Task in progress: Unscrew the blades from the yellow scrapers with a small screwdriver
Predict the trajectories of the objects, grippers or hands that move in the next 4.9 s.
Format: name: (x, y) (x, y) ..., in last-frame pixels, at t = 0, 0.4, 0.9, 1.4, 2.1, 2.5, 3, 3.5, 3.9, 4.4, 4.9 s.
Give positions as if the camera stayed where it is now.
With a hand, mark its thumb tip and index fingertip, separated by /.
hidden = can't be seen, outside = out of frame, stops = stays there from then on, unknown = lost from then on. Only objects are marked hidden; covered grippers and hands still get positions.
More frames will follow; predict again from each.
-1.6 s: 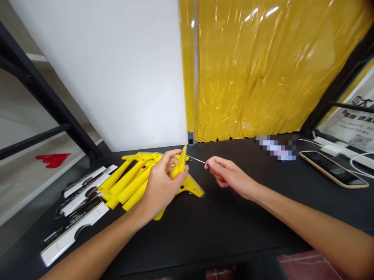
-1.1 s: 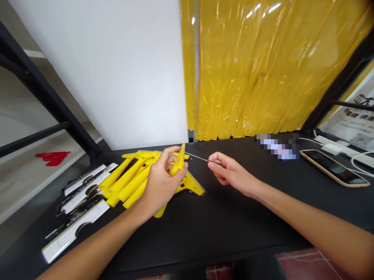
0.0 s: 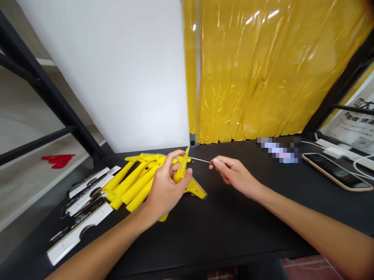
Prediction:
small screwdriver: (210, 163) (211, 164) (211, 164) (211, 168) (210, 166) (227, 152) (228, 154) (239, 156) (249, 158) (240, 152) (225, 168)
yellow scraper: (176, 181) (175, 182) (174, 183) (173, 187) (174, 184) (215, 166) (229, 163) (249, 166) (257, 169) (258, 170) (255, 166)
yellow scraper: (176, 192) (176, 192) (176, 192) (176, 192) (176, 192) (176, 192) (176, 192) (173, 198) (167, 192) (168, 192) (176, 199)
yellow scraper: (145, 191) (145, 191) (145, 191) (145, 191) (145, 191) (145, 191) (145, 191) (145, 191) (150, 186) (155, 181) (155, 181)
left hand: (191, 171)/(186, 155) (189, 170)/(184, 154) (190, 168)/(184, 155) (191, 167)/(186, 181) (189, 161)/(181, 170) (207, 145)/(218, 148) (219, 146)/(223, 148) (185, 196)/(187, 188) (180, 183)/(174, 171) (168, 182)/(153, 170) (158, 184)/(158, 162)
right hand: (213, 160)/(212, 170) (212, 163)/(214, 170) (212, 166)/(214, 171) (212, 163)/(218, 178) (212, 163)/(213, 172) (220, 152)/(220, 165) (222, 156)/(224, 161) (234, 158)/(244, 163) (242, 160)/(252, 164) (235, 152)/(243, 156) (224, 168)/(231, 172)

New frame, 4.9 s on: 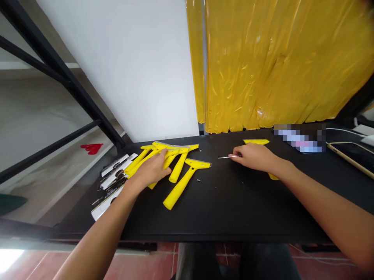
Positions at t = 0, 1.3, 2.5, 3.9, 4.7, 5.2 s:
small screwdriver: (233, 156) (231, 160) (230, 162) (229, 163) (230, 159) (244, 126)
yellow scraper: (139, 163) (139, 163) (147, 161) (145, 163) (142, 156) (163, 162)
yellow scraper: (164, 166) (170, 166) (178, 170) stops
yellow scraper: (155, 164) (161, 164) (162, 170) (157, 165) stops
left hand: (168, 168)/(168, 149) (174, 164)/(171, 149) (168, 155)/(158, 146) (155, 159)/(144, 143) (149, 156)/(145, 149) unknown
right hand: (231, 157)/(239, 161) (229, 160)/(235, 162) (228, 163)/(231, 161) (228, 164)/(231, 161) (229, 160)/(234, 162) (243, 129)/(240, 126)

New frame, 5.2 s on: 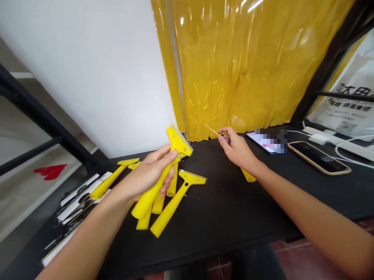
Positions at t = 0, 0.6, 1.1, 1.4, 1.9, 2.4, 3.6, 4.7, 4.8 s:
small screwdriver: (220, 135) (215, 140) (213, 143) (209, 145) (213, 138) (200, 166) (198, 155) (194, 162) (194, 162)
yellow scraper: (141, 180) (180, 188) (173, 186) (165, 187) (176, 185) (157, 183) (159, 196) (167, 203) (167, 202)
right hand: (219, 138)/(217, 136) (215, 142)/(213, 141) (214, 146)/(211, 145) (212, 147)/(210, 145) (212, 143)/(216, 140) (195, 168)/(197, 174) (187, 162)/(187, 162) (184, 173)/(187, 169) (184, 172)/(188, 171)

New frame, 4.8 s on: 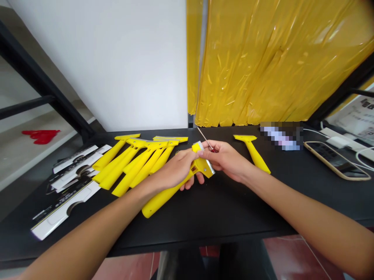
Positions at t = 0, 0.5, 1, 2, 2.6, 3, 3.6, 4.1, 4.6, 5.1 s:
small screwdriver: (209, 144) (212, 153) (208, 157) (213, 148) (228, 131) (236, 124) (244, 118) (231, 135) (230, 136) (231, 139)
yellow scraper: (176, 183) (165, 169) (164, 166) (167, 169) (174, 184) (168, 174) (169, 160) (175, 159) stops
left hand: (201, 153)/(208, 165) (178, 138)/(184, 142) (176, 134)/(181, 138) (183, 139)/(188, 147) (196, 151)/(205, 169) (194, 144)/(192, 154) (198, 159)/(194, 157) (203, 170)/(204, 156) (203, 172)/(203, 155) (201, 171)/(204, 160)
right hand: (197, 152)/(199, 153) (210, 157)/(212, 154) (206, 157)/(211, 156) (215, 138)/(213, 144) (236, 118)/(230, 126) (246, 110)/(240, 118) (258, 103)/(250, 113) (240, 118)/(233, 128) (239, 119)/(234, 129) (238, 122)/(234, 132)

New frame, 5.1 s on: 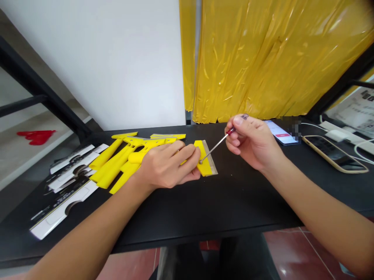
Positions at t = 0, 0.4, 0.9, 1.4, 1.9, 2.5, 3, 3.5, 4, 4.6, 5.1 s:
small screwdriver: (226, 135) (225, 137) (229, 133) (229, 134) (228, 138) (222, 146) (227, 145) (227, 145) (223, 147) (223, 149) (218, 152)
yellow scraper: (172, 159) (172, 160) (173, 161) (174, 162) (176, 163) (181, 169) (182, 167) (183, 168) (183, 169) (185, 172) (184, 174)
left hand: (198, 168)/(200, 157) (197, 170)/(205, 156) (198, 173)/(205, 160) (200, 174)/(203, 161) (203, 176)/(204, 163) (209, 184)/(211, 171) (207, 183)/(210, 167) (208, 183)/(211, 169) (210, 184)/(213, 171) (211, 185)/(214, 174) (213, 186)/(215, 177)
right hand: (233, 118)/(229, 128) (232, 119)/(229, 129) (237, 114)/(232, 127) (236, 116)/(231, 129) (234, 122)/(230, 134) (224, 142)/(217, 142) (223, 140)/(228, 139) (225, 144)/(223, 145) (219, 146)/(218, 141) (218, 150)/(219, 142) (217, 145)/(218, 142)

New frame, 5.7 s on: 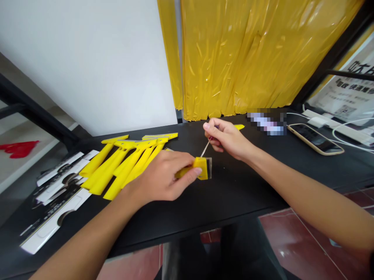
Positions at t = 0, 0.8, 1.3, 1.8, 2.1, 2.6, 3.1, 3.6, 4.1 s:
small screwdriver: (209, 141) (194, 140) (193, 144) (192, 141) (191, 141) (193, 145) (191, 144) (195, 141) (196, 138)
yellow scraper: (175, 172) (145, 169) (150, 167) (151, 168) (147, 166) (151, 167) (150, 166) (151, 162) (142, 152)
left hand: (199, 171)/(190, 177) (165, 133)/(163, 151) (166, 133)/(167, 149) (168, 134)/(170, 150) (165, 132)/(162, 149) (167, 133)/(166, 151) (167, 132)/(170, 141) (168, 131)/(170, 128) (171, 134)/(175, 126)
right hand: (205, 125)/(212, 134) (198, 139)/(201, 149) (195, 141)/(197, 155) (193, 142)/(192, 148) (196, 143)/(194, 151) (194, 141)/(197, 154) (194, 143)/(196, 152) (194, 143)/(196, 145) (195, 138)/(194, 146)

